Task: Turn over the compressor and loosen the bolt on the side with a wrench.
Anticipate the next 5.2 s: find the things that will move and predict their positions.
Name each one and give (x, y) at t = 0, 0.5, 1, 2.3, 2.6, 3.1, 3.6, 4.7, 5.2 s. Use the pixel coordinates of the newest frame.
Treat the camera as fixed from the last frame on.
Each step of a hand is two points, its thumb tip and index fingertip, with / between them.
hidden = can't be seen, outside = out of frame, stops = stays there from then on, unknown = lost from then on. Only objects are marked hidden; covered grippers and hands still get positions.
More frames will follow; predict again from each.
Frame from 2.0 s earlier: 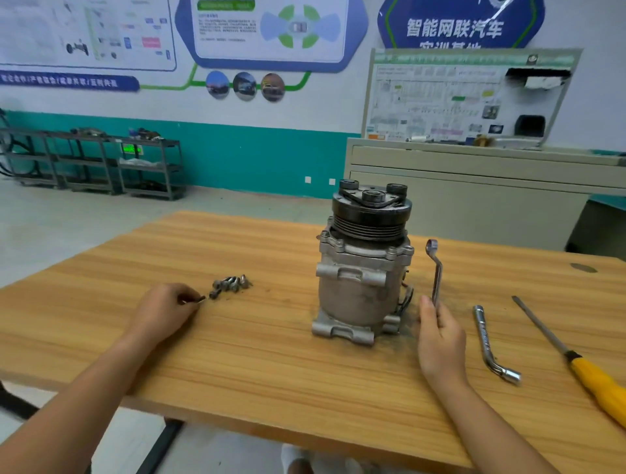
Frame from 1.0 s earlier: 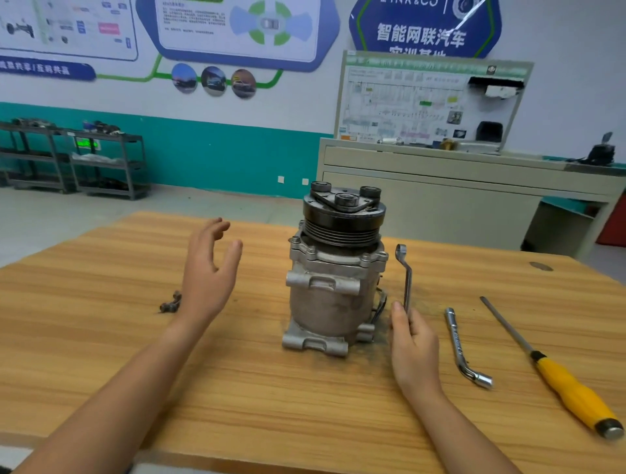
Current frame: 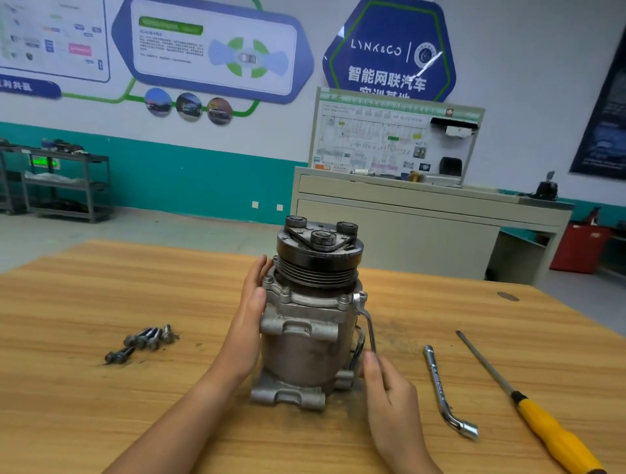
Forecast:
silver offset ring wrench: (373, 347) (395, 333) hidden (373, 268) (396, 225) (413, 297) (404, 308) (377, 300) (370, 302)
left hand: (261, 285)/(270, 257) (289, 279)/(277, 248) (267, 288)/(256, 251) (269, 306)/(252, 257) (269, 304)/(248, 254) (266, 301)/(246, 257) (266, 300)/(247, 256) (267, 301)/(249, 257) (265, 300)/(254, 261)
right hand: (362, 353)/(350, 377) (398, 348)/(380, 287) unknown

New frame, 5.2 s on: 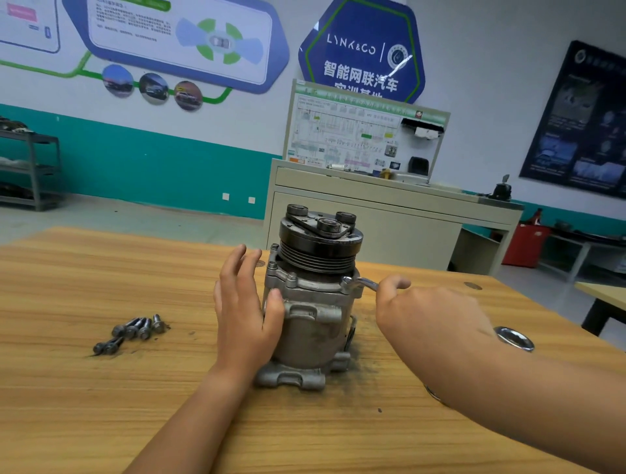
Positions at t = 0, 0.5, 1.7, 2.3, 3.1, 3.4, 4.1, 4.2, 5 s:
silver offset ring wrench: (374, 285) (386, 280) (396, 294) (386, 273) (406, 287) (384, 286) (385, 275) (378, 268) (404, 292)
right hand: (412, 310)/(383, 273) (413, 283)/(382, 254) (406, 298)/(380, 281) (405, 275)/(403, 275) (412, 294)/(396, 286) (414, 300)/(394, 283) (408, 276)/(396, 270) (404, 267)/(389, 260) (401, 300)/(398, 300)

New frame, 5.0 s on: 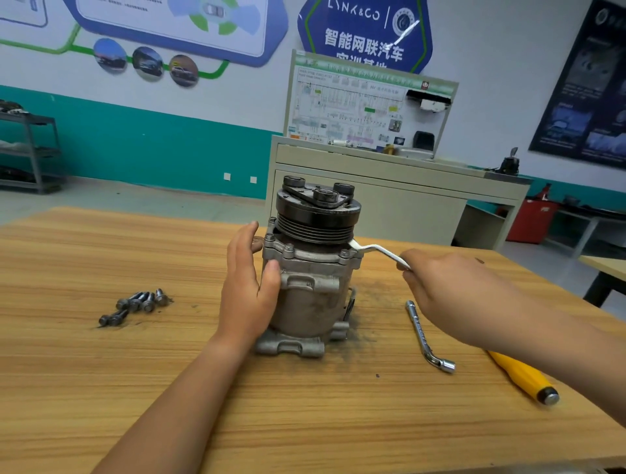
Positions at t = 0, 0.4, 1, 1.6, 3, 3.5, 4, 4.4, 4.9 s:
silver offset ring wrench: (401, 261) (368, 255) (395, 257) (384, 244) (384, 250) (362, 231) (406, 269) (374, 251) (369, 235)
right hand: (398, 269)/(395, 269) (394, 271)/(380, 270) (405, 264)/(406, 266) (403, 243)/(398, 244) (397, 256)/(391, 243) (374, 222)/(356, 208) (407, 272)/(388, 264) (406, 266)/(386, 260) (392, 230)/(378, 224)

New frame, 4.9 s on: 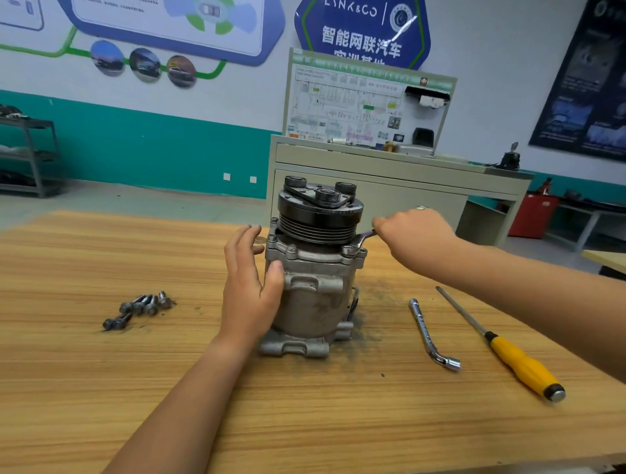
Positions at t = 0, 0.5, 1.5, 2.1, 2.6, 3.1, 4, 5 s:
silver offset ring wrench: (372, 234) (413, 229) (396, 249) (408, 239) (393, 220) (418, 256) (403, 246) (381, 219)
left hand: (275, 259)/(259, 221) (276, 258)/(259, 222) (330, 279)/(292, 217) (281, 256)/(251, 213) (261, 253)/(282, 253) (257, 258)/(280, 263) (234, 256)/(242, 257) (262, 261)/(258, 240)
right hand: (395, 229)/(381, 223) (406, 240)/(396, 235) (418, 266)/(410, 265) (427, 240)/(422, 239) (390, 220)/(392, 222) (411, 257)/(412, 261) (421, 248)/(417, 255) (398, 214)/(383, 209)

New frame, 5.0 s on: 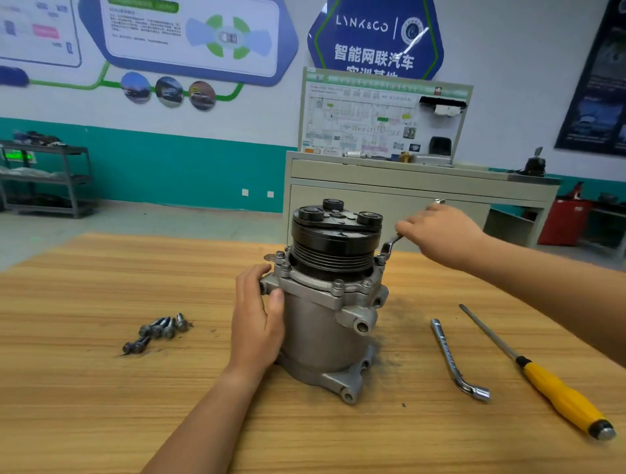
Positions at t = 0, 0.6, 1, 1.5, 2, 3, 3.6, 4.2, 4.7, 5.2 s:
silver offset ring wrench: (397, 237) (435, 257) (408, 259) (400, 243) (437, 209) (410, 247) (433, 238) (399, 258) (390, 243) (432, 242)
right hand: (415, 232)/(399, 226) (430, 260)/(419, 251) (444, 266)/(425, 257) (421, 239)/(407, 235) (432, 219)/(431, 215) (436, 243)/(421, 241) (434, 243)/(429, 239) (431, 271)/(411, 254) (411, 237)/(395, 234) (428, 244)/(426, 244)

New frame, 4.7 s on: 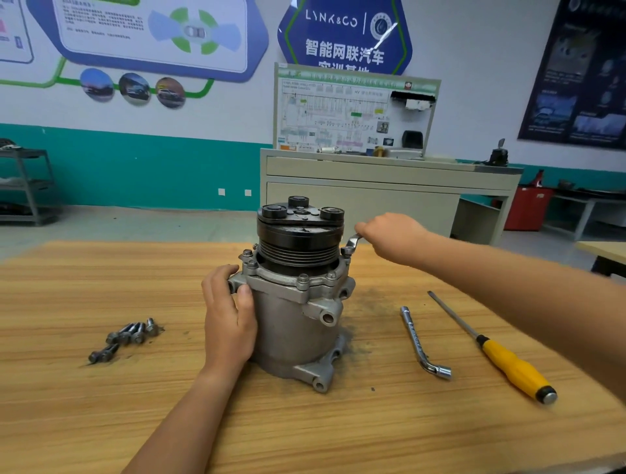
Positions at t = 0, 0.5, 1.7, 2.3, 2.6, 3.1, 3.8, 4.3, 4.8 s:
silver offset ring wrench: (357, 237) (394, 233) (366, 253) (377, 250) (357, 243) (396, 251) (367, 254) (366, 254) (371, 245)
left hand: (242, 282)/(238, 264) (238, 279)/(236, 266) (330, 313)/(275, 240) (327, 316)/(277, 243) (327, 312)/(271, 239) (329, 315)/(277, 244) (325, 315)/(277, 248) (325, 315)/(274, 249) (321, 318)/(263, 243)
right hand: (376, 229)/(361, 228) (390, 236)/(389, 236) (399, 257)/(388, 260) (392, 257)/(378, 242) (380, 238)/(357, 230) (390, 256)/(383, 245) (403, 263)/(385, 247) (401, 262)/(383, 248) (399, 240)/(381, 235)

